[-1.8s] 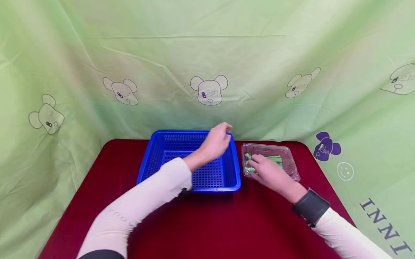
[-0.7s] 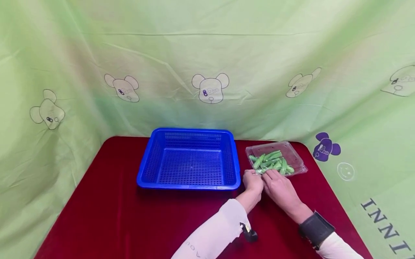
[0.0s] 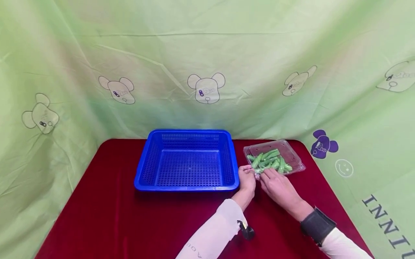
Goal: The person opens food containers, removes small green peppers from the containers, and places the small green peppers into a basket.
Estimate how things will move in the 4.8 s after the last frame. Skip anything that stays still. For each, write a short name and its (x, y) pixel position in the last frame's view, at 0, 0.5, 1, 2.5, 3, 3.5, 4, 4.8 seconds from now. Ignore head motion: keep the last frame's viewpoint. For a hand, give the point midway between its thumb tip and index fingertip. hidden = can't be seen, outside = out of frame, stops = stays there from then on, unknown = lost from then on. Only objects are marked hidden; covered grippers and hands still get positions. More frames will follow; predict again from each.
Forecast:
left hand: (258, 170) (257, 167) (257, 166) (253, 172) (261, 168) (267, 172) (267, 171) (265, 169)
right hand: (267, 182) (267, 181) (268, 180) (289, 168) (278, 170) (277, 169) (281, 173) (277, 186)

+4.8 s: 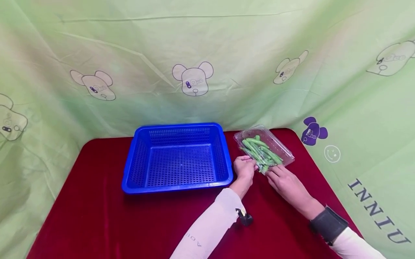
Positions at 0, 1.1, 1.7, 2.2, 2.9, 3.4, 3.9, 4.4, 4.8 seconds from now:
small green pepper: hidden (254, 146) (254, 146) (254, 146) (254, 146) (254, 146) (254, 146) (247, 146) (246, 142)
left hand: (258, 161) (257, 162) (252, 160) (242, 156) (270, 176) (175, 148) (127, 167) (130, 176) (140, 188)
right hand: (272, 177) (289, 160) (329, 144) (324, 165) (307, 152) (274, 150) (259, 147) (260, 149) (259, 145)

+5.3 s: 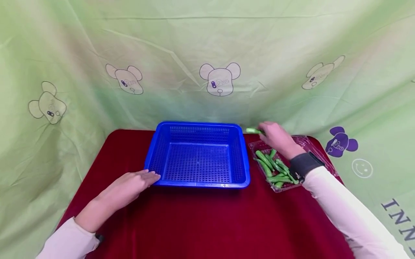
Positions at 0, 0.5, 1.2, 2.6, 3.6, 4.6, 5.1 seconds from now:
small green pepper: (255, 131) (201, 123) (179, 146) (183, 146) stops
small green pepper: hidden hidden (273, 163) (273, 163) (268, 155) (195, 131) (176, 148)
right hand: (263, 133) (211, 124) (188, 143) (272, 141) (275, 156) (202, 131) (182, 146)

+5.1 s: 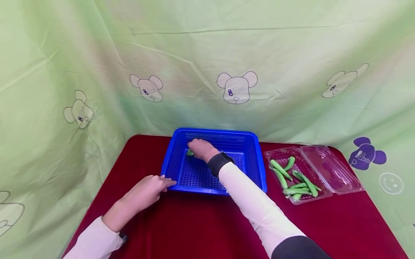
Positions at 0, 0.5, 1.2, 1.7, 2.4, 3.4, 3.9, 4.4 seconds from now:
small green pepper: (191, 153) (191, 159) (197, 159) stops
small green pepper: (290, 163) (290, 163) (290, 163) (290, 163) (287, 165) (254, 136) (208, 140) (192, 160)
right hand: (197, 152) (196, 159) (237, 139) (296, 151) (295, 167) (262, 140) (218, 146) (202, 164)

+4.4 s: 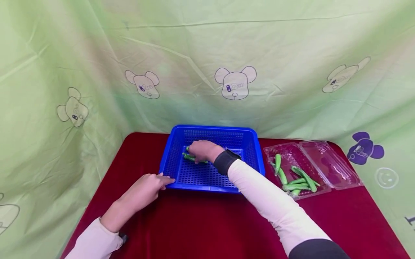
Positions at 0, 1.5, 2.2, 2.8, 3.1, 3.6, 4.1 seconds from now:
small green pepper: (191, 158) (197, 164) stops
small green pepper: (278, 163) (278, 163) (278, 164) (278, 155) (280, 142) (250, 128) (214, 134)
right hand: (201, 162) (282, 142) (284, 164) (286, 155) (286, 143) (257, 130) (222, 137)

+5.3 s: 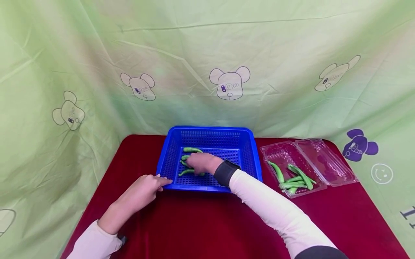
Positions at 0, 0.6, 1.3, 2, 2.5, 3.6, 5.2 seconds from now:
small green pepper: (278, 171) (278, 171) (278, 171) (274, 154) (253, 133) (196, 171) (193, 175)
right hand: (199, 174) (222, 146) (283, 162) (281, 160) (256, 133) (195, 171) (309, 176)

